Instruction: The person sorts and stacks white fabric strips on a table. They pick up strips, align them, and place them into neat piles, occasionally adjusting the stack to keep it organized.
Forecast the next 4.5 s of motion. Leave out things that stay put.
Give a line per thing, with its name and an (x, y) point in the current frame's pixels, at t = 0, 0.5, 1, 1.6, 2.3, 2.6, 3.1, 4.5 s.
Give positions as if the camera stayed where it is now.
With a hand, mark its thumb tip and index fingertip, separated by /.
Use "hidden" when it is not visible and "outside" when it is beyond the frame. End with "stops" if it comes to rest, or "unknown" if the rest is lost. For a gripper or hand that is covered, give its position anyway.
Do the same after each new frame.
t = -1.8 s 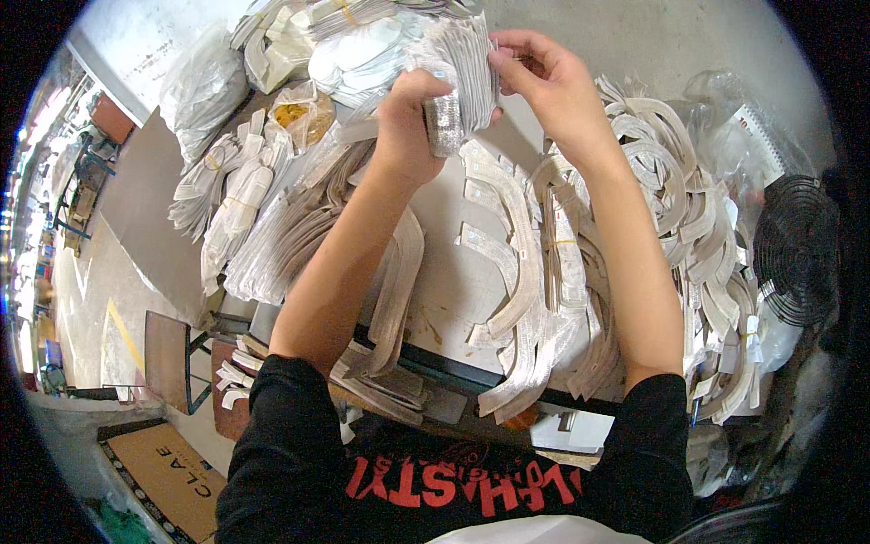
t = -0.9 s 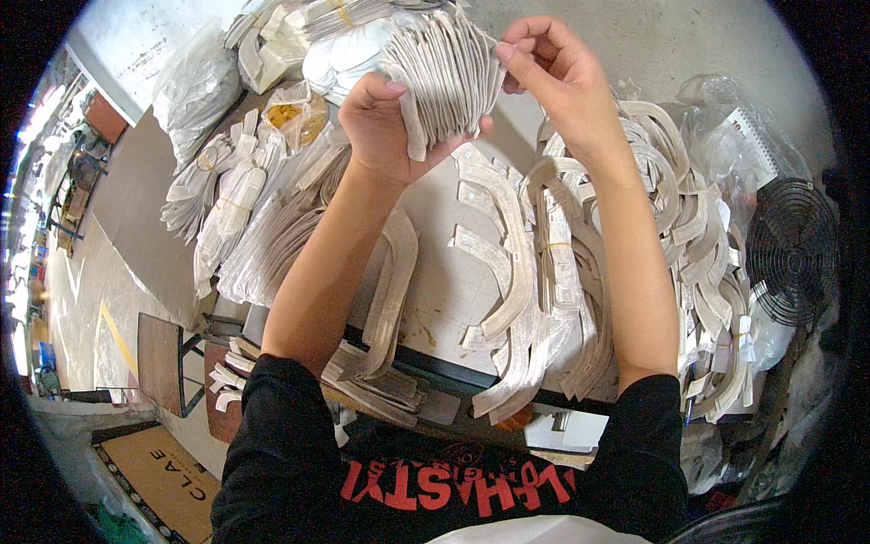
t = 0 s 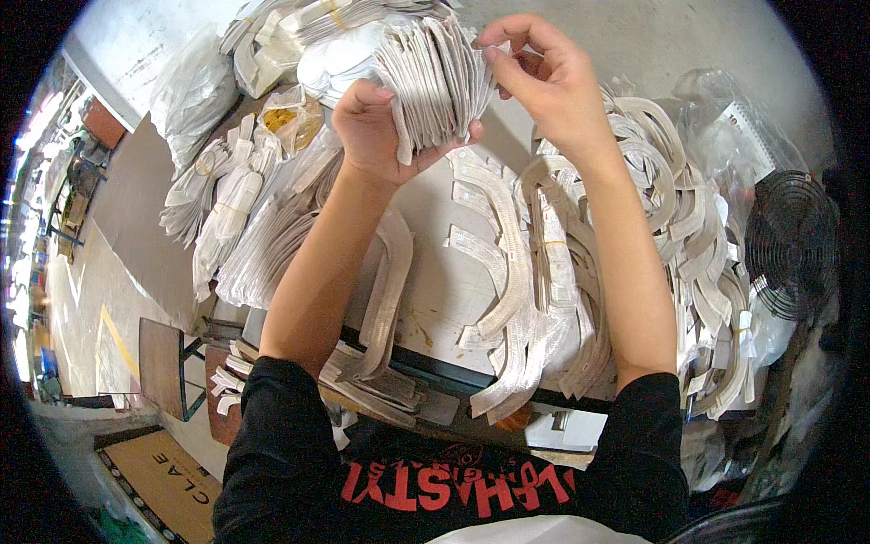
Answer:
left hand: (363, 90)/(439, 43) (358, 91)/(438, 46) (360, 90)/(434, 48) (359, 92)/(439, 50) (373, 94)/(441, 48) (373, 89)/(443, 53) (370, 88)/(443, 53) (387, 90)/(449, 56)
right hand: (485, 57)/(483, 44) (480, 60)/(481, 45) (465, 64)/(470, 49) (475, 61)/(476, 48) (475, 64)/(478, 47) (460, 72)/(472, 45) stops

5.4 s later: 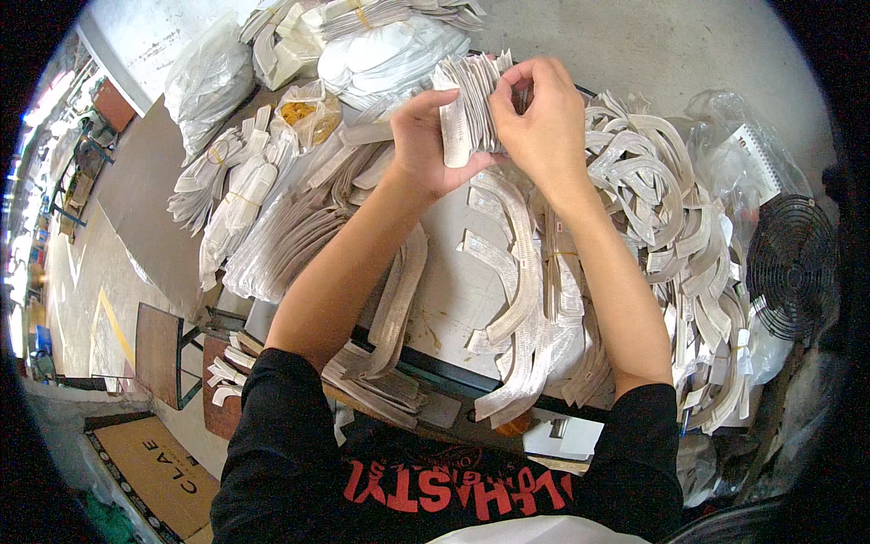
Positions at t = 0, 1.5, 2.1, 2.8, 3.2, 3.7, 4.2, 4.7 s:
thick stack of white fabric strips: (473, 103) (461, 102) (476, 97) (487, 120) (466, 102) stops
few short white fabric strips: hidden (527, 96) (550, 69) (544, 93) (420, 241) (410, 263) (402, 281) (402, 281)
loose pile of long white strips: (375, 388) (375, 388) (375, 388) (375, 388) (375, 388) (375, 388) (375, 388) (340, 362)
left hand: (479, 169)/(466, 87) (467, 72)/(475, 82) (482, 114)/(456, 70) (480, 88)/(477, 62) (331, 197)/(343, 182) (290, 353)/(294, 335) (367, 389)/(374, 366) (378, 391)/(382, 370)
right hand: (500, 86)/(513, 82) (516, 84)/(510, 87) (549, 63)/(537, 56) (550, 66)/(529, 62) (424, 218)/(398, 206) (401, 264)/(399, 230) (429, 418)/(416, 398) (410, 386)/(398, 363)

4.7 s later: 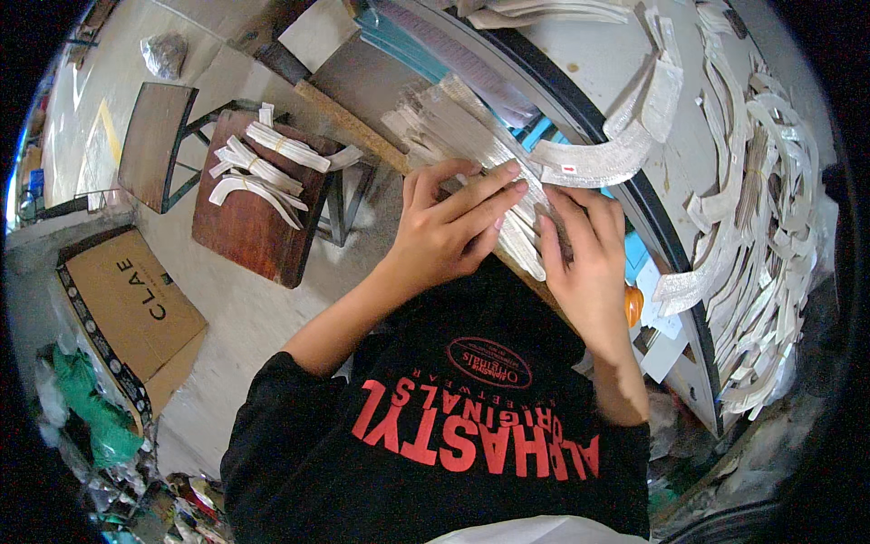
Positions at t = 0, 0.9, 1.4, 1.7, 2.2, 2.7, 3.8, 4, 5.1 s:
loose pile of long white strips: (469, 156) (463, 136) (444, 130) (442, 129) (438, 131) (444, 131) stops
small bunch of long white strips: hidden hidden hidden hidden (473, 132) (501, 125) (482, 134) (488, 134) (504, 121)
left hand: (488, 218)/(521, 189) (500, 230)/(507, 203) (503, 236)/(505, 206) (504, 236)/(507, 207) (503, 236)/(504, 206) (507, 239)/(503, 206) (503, 232)/(503, 211) (503, 231)/(503, 213) (469, 235)/(486, 205)
right hand: (547, 224)/(552, 189) (516, 215)/(502, 172) (474, 148)/(479, 106) (471, 150)/(479, 110) (475, 150)/(483, 119) (498, 155)/(498, 111) (471, 150)/(495, 120) (477, 148)/(498, 120) (488, 152)/(504, 127)

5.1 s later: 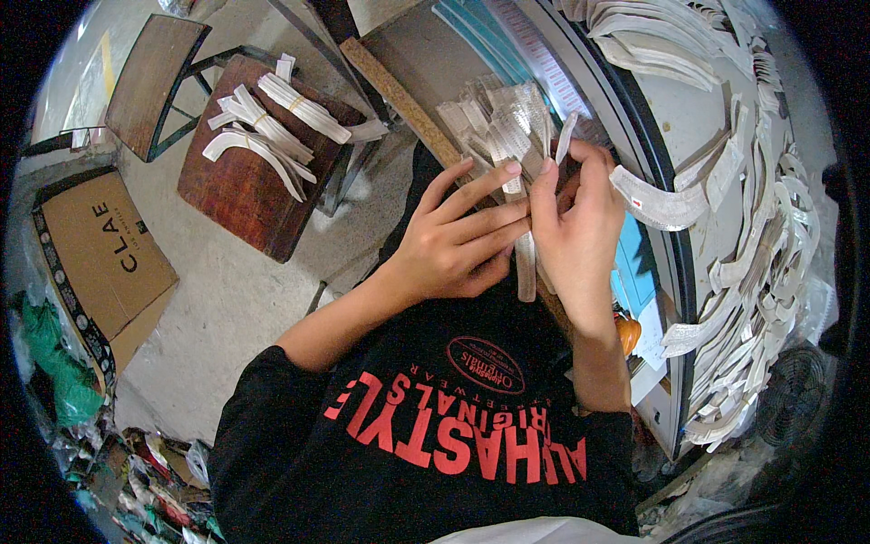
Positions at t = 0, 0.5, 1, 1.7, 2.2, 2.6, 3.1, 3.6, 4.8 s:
small bunch of long white strips: (564, 141) (558, 143) (546, 153) (546, 152) (545, 153) (547, 155) (538, 155) (534, 154) (530, 161)
right hand: (541, 168)/(561, 146) (538, 173)/(560, 147) (525, 169)/(549, 141) (531, 174)/(552, 153) (533, 165)/(551, 153) (535, 174)/(554, 153) (525, 174)/(550, 146) (525, 178)/(546, 148) (522, 188)/(539, 146)

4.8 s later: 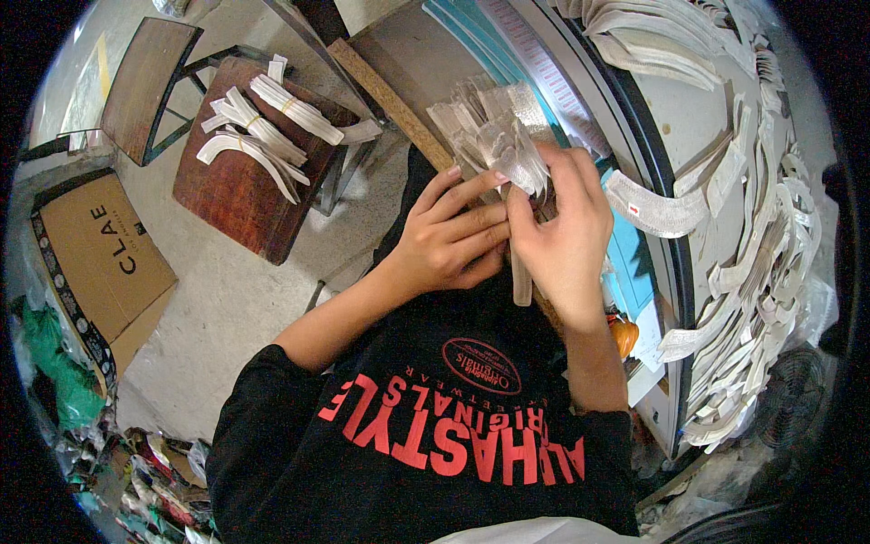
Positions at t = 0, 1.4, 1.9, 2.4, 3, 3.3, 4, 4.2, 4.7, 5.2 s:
loose pile of long white strips: (481, 136) (500, 144) (501, 146) (499, 150) stops
small bunch of long white strips: (525, 163) (574, 163) (573, 161) (571, 158) stops
left hand: (492, 243)/(508, 223) (487, 232)/(514, 204) (483, 220)/(505, 199) (475, 223)/(501, 196) (483, 241)/(499, 207) (503, 242)/(503, 208) (502, 242)/(526, 208) (501, 240)/(526, 202) (492, 240)/(515, 205) (495, 240)/(526, 188)
right hand: (517, 190)/(534, 147) (536, 176)/(552, 158) (535, 173)/(550, 155) stops

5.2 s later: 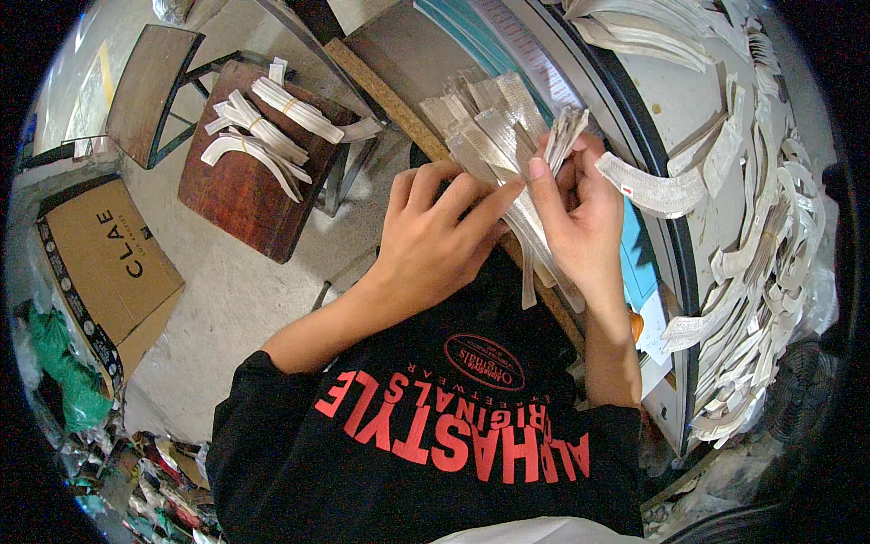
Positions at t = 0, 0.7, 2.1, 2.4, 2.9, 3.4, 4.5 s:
small bunch of long white strips: (564, 140) (571, 140) (565, 144) (558, 141) (548, 136) (538, 148) (539, 148)
left hand: (494, 232)/(522, 177) (494, 230)/(523, 172) (487, 231)/(492, 208) (485, 231)/(494, 205) (475, 230)/(521, 190) (490, 223)/(489, 203) (483, 222)/(492, 201)
right hand: (528, 166)/(541, 141) (537, 163)/(546, 146) (530, 169)/(543, 147) (526, 172)/(542, 145) (523, 169)/(541, 137) (502, 199)/(538, 129) (525, 191)/(541, 130)

